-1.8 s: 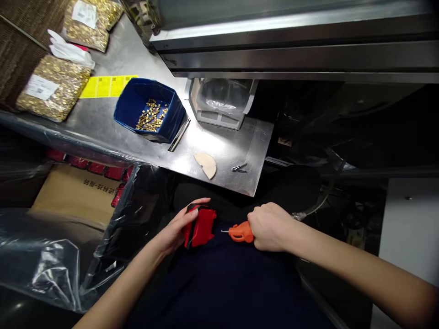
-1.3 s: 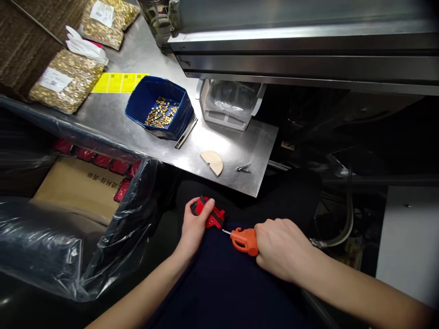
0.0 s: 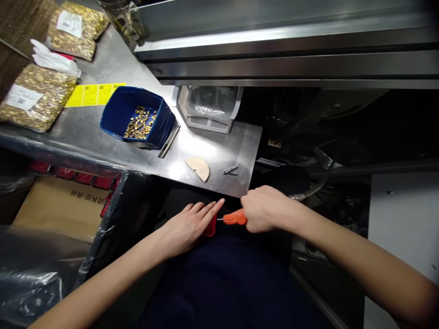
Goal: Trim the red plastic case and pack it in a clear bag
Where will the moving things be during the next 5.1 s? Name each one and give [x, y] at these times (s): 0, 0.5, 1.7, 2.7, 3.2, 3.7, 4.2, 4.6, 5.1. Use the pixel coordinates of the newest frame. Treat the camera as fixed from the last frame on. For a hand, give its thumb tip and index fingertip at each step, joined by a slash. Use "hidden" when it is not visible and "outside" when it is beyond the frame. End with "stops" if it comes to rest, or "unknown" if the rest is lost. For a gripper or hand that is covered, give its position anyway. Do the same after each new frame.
red plastic case with black edge: [209, 225] [195, 223] [201, 229] [230, 182] [224, 171] stops
orange air blow gun: [235, 218] [277, 173] [272, 152] stops
small clear plastic bag: hidden hidden hidden hidden hidden hidden [265, 197] [287, 204] [282, 196]
left hand: [201, 236]/[221, 202] [187, 211]/[197, 197] [194, 207]/[206, 202] [228, 150]/[227, 145] [217, 96]/[211, 91] [227, 120]/[226, 131] [255, 187]/[260, 181] [281, 174]/[281, 178] [267, 202]/[263, 203]
right hand: [251, 222]/[252, 220] [280, 169]/[276, 163] [285, 168]/[285, 163] [239, 184]/[239, 182] [244, 194]/[245, 191] unknown

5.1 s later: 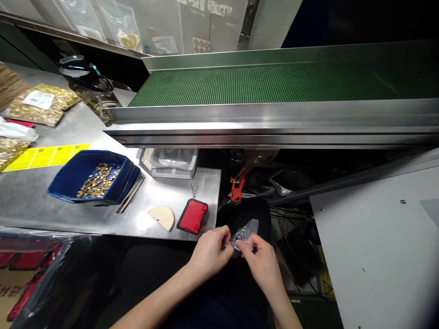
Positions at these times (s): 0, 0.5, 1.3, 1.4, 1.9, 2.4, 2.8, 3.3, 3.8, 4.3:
red plastic case with black edge: [193, 217] [193, 217] [193, 217] [193, 217] [214, 236] [223, 259] [220, 250] [227, 238] [217, 244] [215, 249]
small clear plastic bag: [244, 236] [231, 243] [179, 281] [177, 284] [188, 265] [209, 235] [210, 230] [222, 227] [213, 240] [211, 246]
left hand: [231, 245]/[227, 247] [216, 242]/[210, 251] [166, 299]/[158, 312] [168, 299]/[158, 319] [176, 265]/[163, 289] [198, 251]/[199, 258] [201, 249]/[204, 254] [210, 249]/[214, 251] [206, 252]/[208, 258] [201, 248]/[197, 261]
right hand: [239, 241]/[249, 254] [234, 245]/[243, 260] [190, 255]/[192, 248] [193, 238]/[191, 241] [218, 257]/[217, 252] [231, 266]/[231, 268] [226, 264]/[225, 263] [236, 246]/[232, 249] [220, 251]/[217, 259] [229, 246]/[224, 235]

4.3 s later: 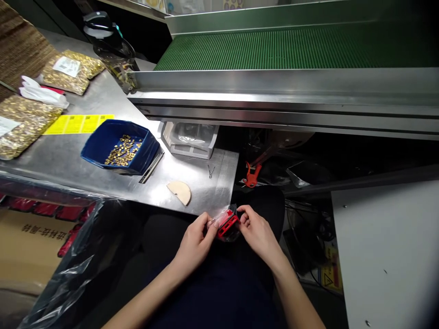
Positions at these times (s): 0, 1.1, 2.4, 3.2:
red plastic case with black edge: [228, 226] [236, 249] [219, 209] [214, 253]
small clear plastic bag: [225, 222] [238, 247] [218, 205] [208, 251]
left hand: [216, 222]/[212, 233] [225, 235]/[216, 250] [220, 219]/[227, 213] [215, 219]/[224, 224]
right hand: [242, 224]/[238, 214] [257, 253]/[253, 255] [213, 227]/[211, 203] [229, 236]/[219, 239]

